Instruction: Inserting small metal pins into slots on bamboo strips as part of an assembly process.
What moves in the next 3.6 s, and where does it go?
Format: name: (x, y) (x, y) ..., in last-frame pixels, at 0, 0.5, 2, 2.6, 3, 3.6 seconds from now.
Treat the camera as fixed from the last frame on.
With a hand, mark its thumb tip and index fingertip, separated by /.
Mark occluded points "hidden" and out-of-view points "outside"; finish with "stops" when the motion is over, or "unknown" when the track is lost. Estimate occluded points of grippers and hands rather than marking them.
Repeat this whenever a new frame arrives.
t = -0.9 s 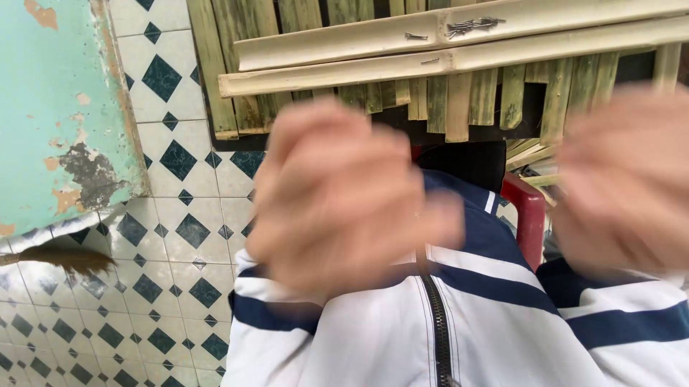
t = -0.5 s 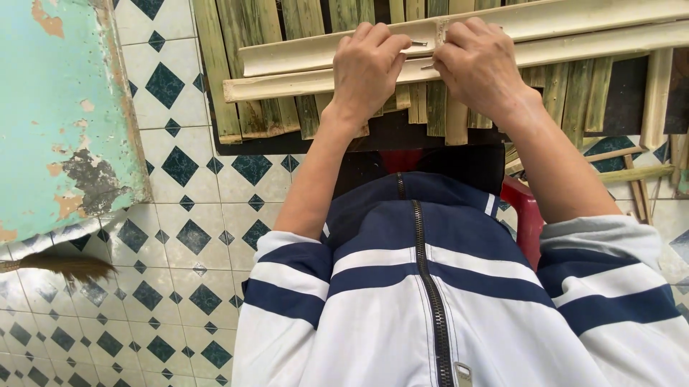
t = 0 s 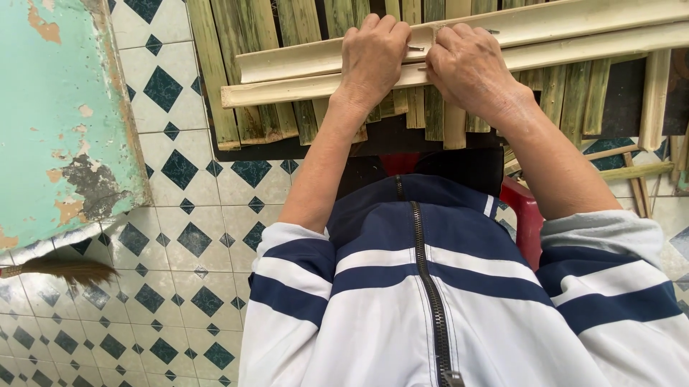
small bunch of metal pins: (415, 48) (416, 46) (409, 45) (414, 39) (462, 35) (457, 37)
larger pile of metal pins: (465, 36) (465, 36) hidden (451, 38) (483, 31) (486, 32)
left hand: (396, 35)/(397, 43) (370, 45)/(394, 44) (383, 34)/(390, 41) (400, 30)/(398, 42) (443, 22)/(442, 33) (437, 19)/(444, 18)
right hand: (431, 62)/(440, 61) (488, 19)/(491, 26) (427, 37)/(435, 37) (463, 17)/(470, 24) (507, 20)/(511, 29) (508, 11)/(510, 17)

